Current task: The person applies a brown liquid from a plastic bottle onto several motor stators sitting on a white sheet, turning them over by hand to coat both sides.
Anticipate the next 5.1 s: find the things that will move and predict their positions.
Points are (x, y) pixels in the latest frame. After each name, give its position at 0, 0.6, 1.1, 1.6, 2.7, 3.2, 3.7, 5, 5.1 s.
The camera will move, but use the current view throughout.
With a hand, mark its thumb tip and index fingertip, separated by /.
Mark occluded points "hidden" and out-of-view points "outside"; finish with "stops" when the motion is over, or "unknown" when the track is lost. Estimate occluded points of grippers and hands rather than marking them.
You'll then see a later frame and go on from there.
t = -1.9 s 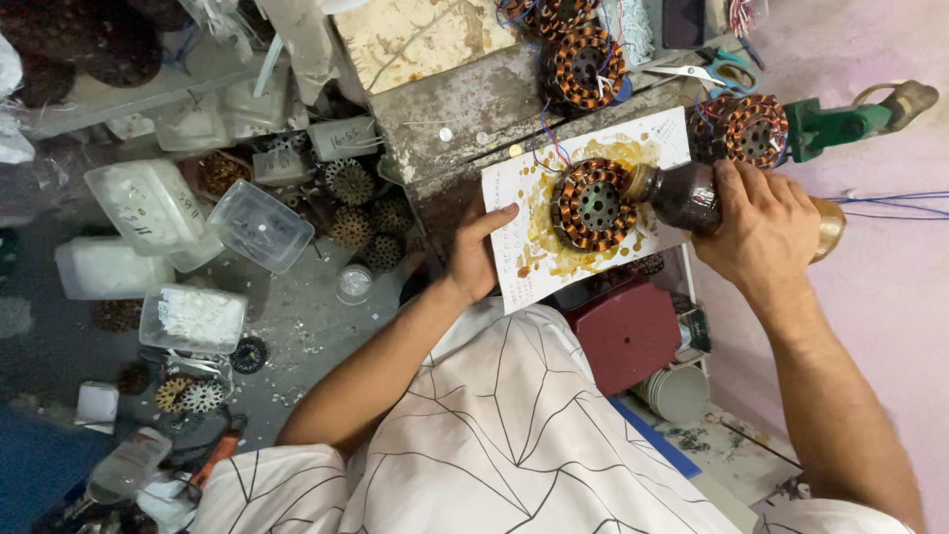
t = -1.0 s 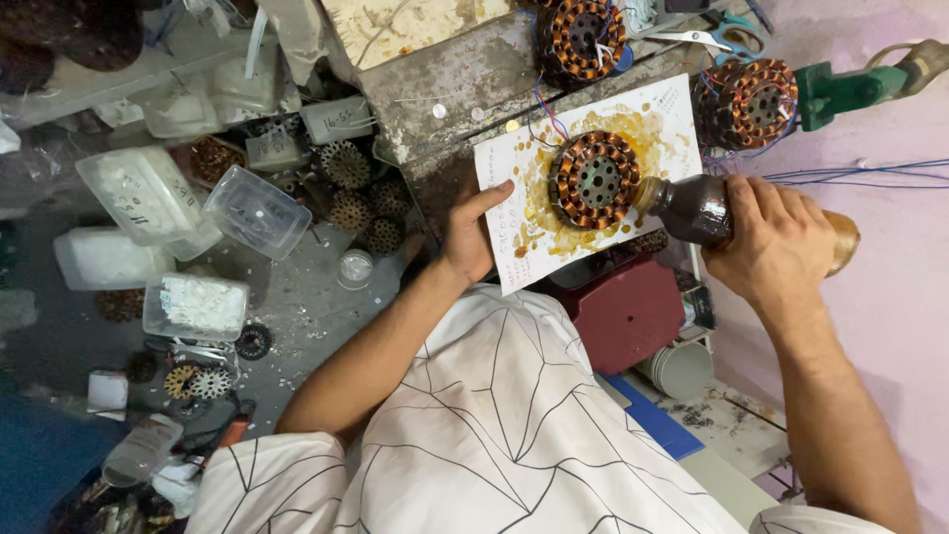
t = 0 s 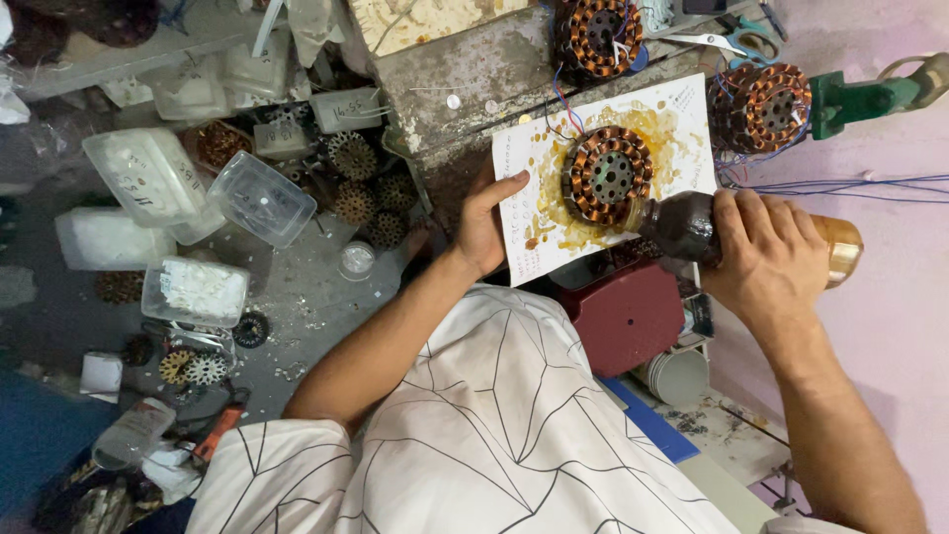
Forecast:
plastic bottle of brown liquid: (744, 234) (714, 235) (696, 216) (690, 184) (775, 175) (714, 312) (738, 368) (728, 230) (727, 230)
stained white sheet: (603, 178) (605, 179) (605, 179) (604, 182) (621, 178) (621, 167) (673, 136) (609, 179) (609, 179)
copper-wound motor stator: (608, 175) (608, 172) (607, 168) (603, 174) (629, 178) (618, 171) (661, 116) (522, 67) (527, 63)
left hand: (520, 178)/(533, 142) (522, 179)/(530, 139) (524, 179)/(535, 146) (522, 184)/(532, 145) (534, 197)/(505, 125) (585, 218)/(677, 106) (637, 183)/(702, 7) (506, 91)/(562, 19) (503, 69)/outside
right hand: (707, 236)/(721, 192) (660, 250)/(688, 188) (670, 226)/(675, 171) (670, 194)/(675, 141) (711, 199)/(795, 153) (664, 309)/(717, 299) (699, 354)/(763, 353) (677, 221)/(765, 209) (675, 221)/(761, 209)

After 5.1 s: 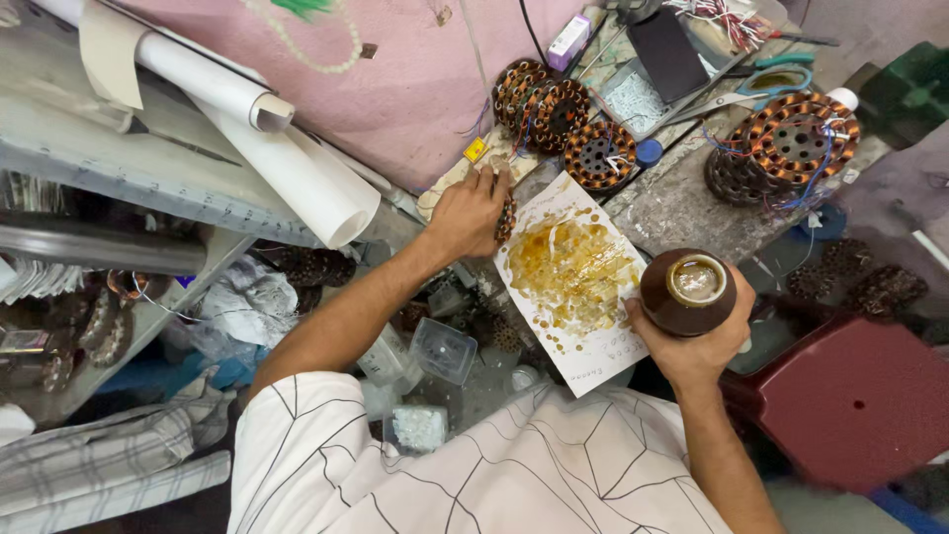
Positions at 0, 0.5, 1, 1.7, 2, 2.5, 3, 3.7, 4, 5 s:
plastic bottle of brown liquid: (688, 294) (690, 303) (694, 304) (721, 316) (771, 347) (811, 351) (879, 430) (933, 350) (911, 318) (638, 309)
stained white sheet: (578, 282) (578, 282) (578, 282) (578, 282) (567, 264) (579, 264) (588, 280) stops
copper-wound motor stator: (497, 215) (485, 156) (485, 159) (464, 141) stops
copper-wound motor stator: (601, 153) (601, 153) (601, 153) (601, 153) (601, 153) (601, 153) (584, 162) (604, 137) (613, 131) (543, 297)
left hand: (477, 227)/(497, 169) (487, 167)/(504, 128) (459, 165)/(492, 125) (501, 137)/(515, 117) (485, 219)/(463, 227) (527, 225)/(532, 203) (582, 186)/(576, 163) (633, 162)/(619, 75) (646, 158)/(594, 59) (535, 343)/(478, 269)
right hand: (629, 300)/(715, 264) (635, 305)/(715, 273) (636, 304)/(711, 270) (658, 314)/(755, 285) (700, 328)/(817, 335) (731, 354)/(858, 356) (791, 412)/(932, 431) (846, 347)/outside (828, 318)/outside (595, 336)/(656, 287)

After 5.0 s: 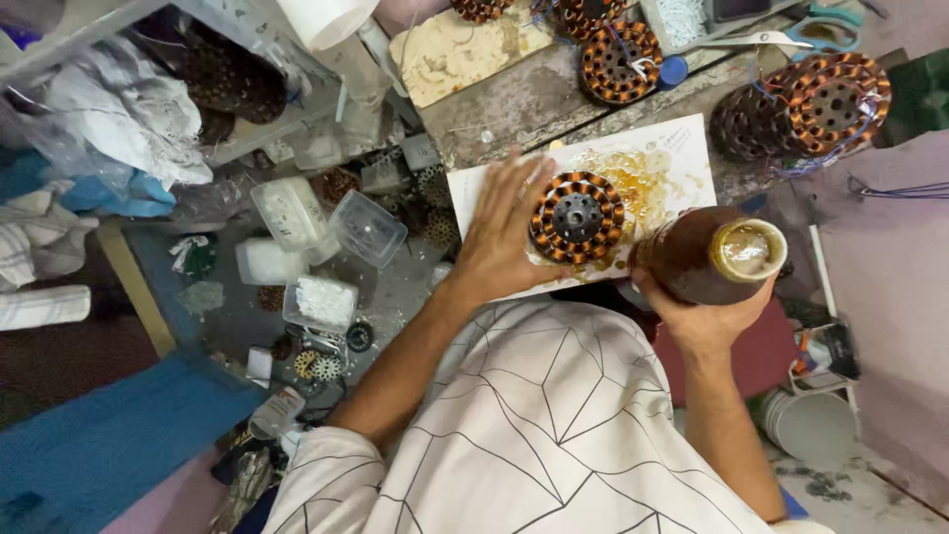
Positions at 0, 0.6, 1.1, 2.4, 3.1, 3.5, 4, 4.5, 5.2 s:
plastic bottle of brown liquid: (704, 257) (731, 215) (737, 213) (653, 251) (661, 252) (674, 255) (691, 263) (712, 249) (719, 215)
stained white sheet: (586, 208) (610, 210) (596, 204) (638, 210) (641, 208) (637, 209) stops
left hand: (564, 267)/(534, 168) (499, 213)/(516, 204) (513, 192)/(532, 190) (534, 226)/(548, 215) (533, 222)/(550, 209) (532, 220)/(546, 203) (531, 221)/(545, 202) (530, 221)/(546, 206) (531, 223)/(547, 210)
right hand: (641, 275)/(736, 237) (663, 231)/(766, 199) (662, 229)/(752, 184) (630, 271)/(632, 212) (640, 261)/(638, 208) (653, 258)/(656, 214) (671, 269)/(674, 217) (685, 255)/(690, 204) (696, 236)/(700, 169)

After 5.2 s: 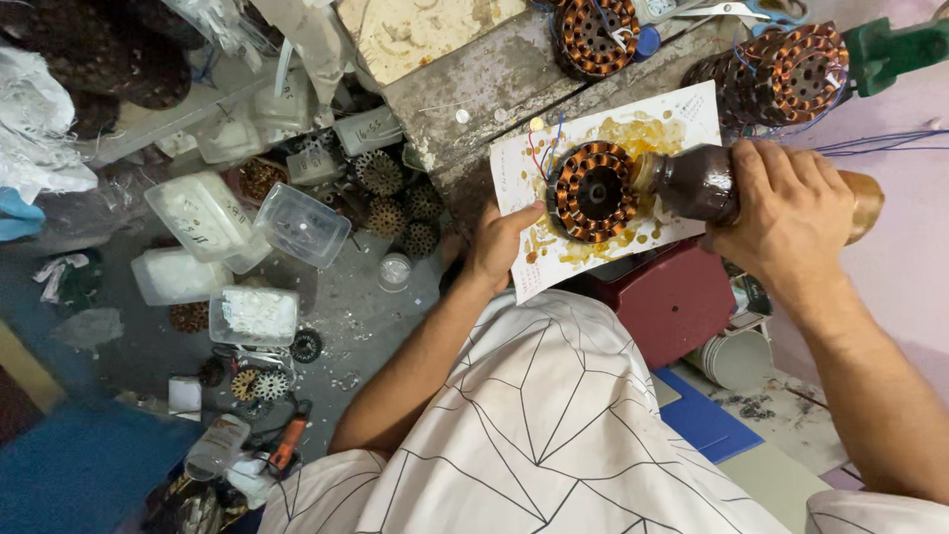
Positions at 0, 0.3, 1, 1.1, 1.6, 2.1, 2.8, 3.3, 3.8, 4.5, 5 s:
plastic bottle of brown liquid: (756, 190) (747, 181) (719, 169) (721, 168) (711, 177) (702, 208) (701, 233) (724, 255) (748, 244) (741, 244) (758, 229)
right hand: (727, 211)/(740, 144) (714, 193)/(722, 138) (699, 187)/(703, 131) (693, 183)/(695, 126) (682, 190)/(686, 140) (680, 229)/(677, 171) (676, 247)/(672, 191) (701, 269)/(701, 214) (720, 260)/(726, 204) (716, 252)/(720, 200) (731, 232)/(743, 187)

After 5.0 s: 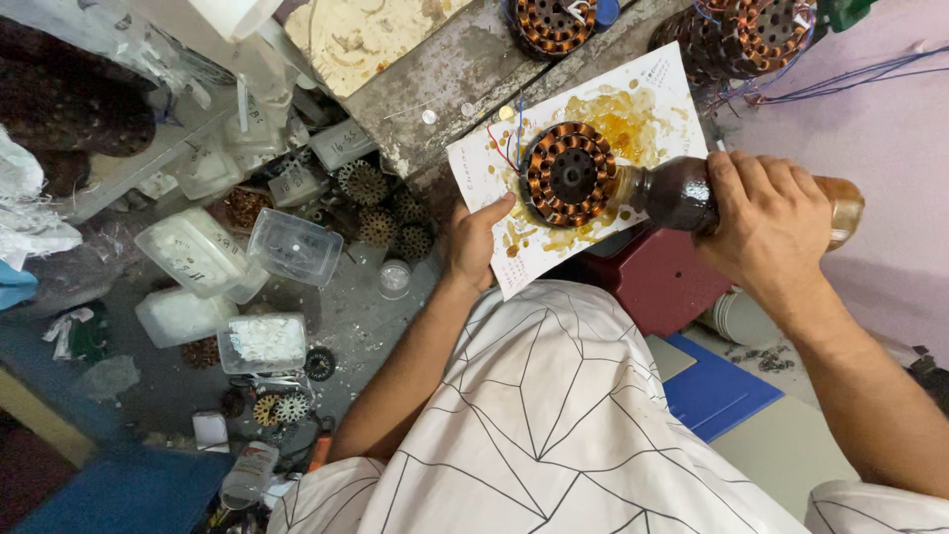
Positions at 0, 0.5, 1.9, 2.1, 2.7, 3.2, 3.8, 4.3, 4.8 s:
plastic bottle of brown liquid: (737, 199) (742, 175) (691, 143) (677, 145) (655, 169) (650, 200) (672, 233) (696, 242) (769, 190)
left hand: (509, 197)/(521, 180) (511, 198)/(520, 177) (515, 201)/(525, 182) (513, 201)/(525, 183) (507, 198)/(521, 181) (508, 197)/(522, 179) (504, 190)/(521, 176) (500, 188)/(513, 171) (475, 173)/(438, 145)
right hand: (711, 204)/(716, 157) (717, 190)/(723, 136) (667, 161)/(675, 105) (653, 163)/(658, 106) (635, 182)/(626, 130) (630, 216)/(620, 157) (653, 247)/(636, 197) (678, 251)/(670, 204) (696, 207)/(791, 177)

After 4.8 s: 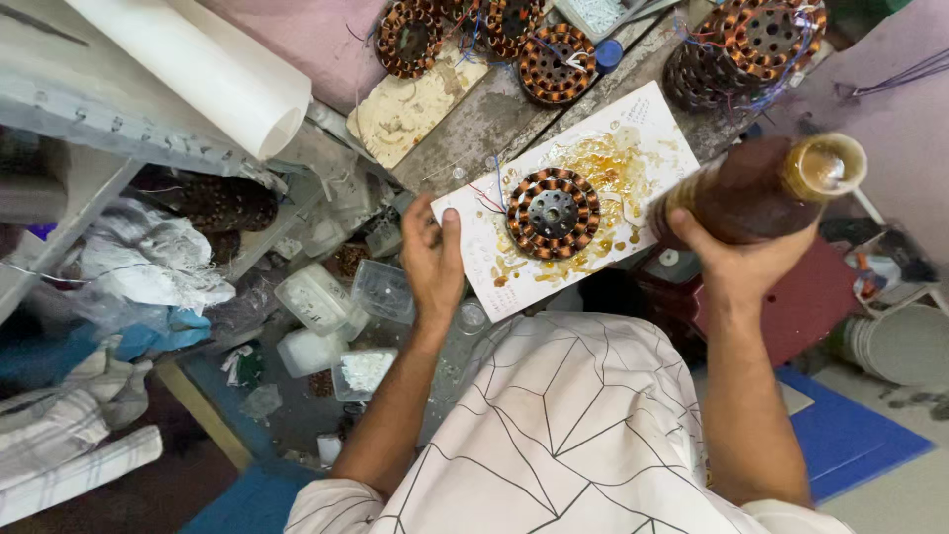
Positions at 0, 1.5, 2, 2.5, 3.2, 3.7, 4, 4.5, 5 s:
plastic bottle of brown liquid: (753, 193) (831, 323) (854, 370) (844, 358) (863, 358) (859, 340) (866, 341) (868, 310) (795, 292)
stained white sheet: (566, 200) (600, 202) stops
copper-wound motor stator: (553, 214) (442, 54) (434, 51) (443, 48) (433, 49) stops
copper-wound motor stator: (556, 64) (556, 64) (556, 64) (556, 64) (560, 76) (578, 71) (560, 10) (601, 165) (577, 201)
left hand: (452, 212)/(428, 193) (450, 80)/(498, 14) (431, 70)/(480, 14) (471, 104)/(476, 50) (560, 109)/(581, 22) (588, 111)/(604, 13) (599, 45)/outside (640, 210)/(601, 108) (594, 250)/(556, 142)
right hand: (676, 219)/(779, 175) (735, 304)/(877, 294) (785, 352)/(878, 340) (768, 341)/(872, 332) (788, 339)/(908, 343) (783, 327)/(934, 334) (786, 324)/(892, 321) (783, 301)/(900, 287) (719, 295)/(847, 272)

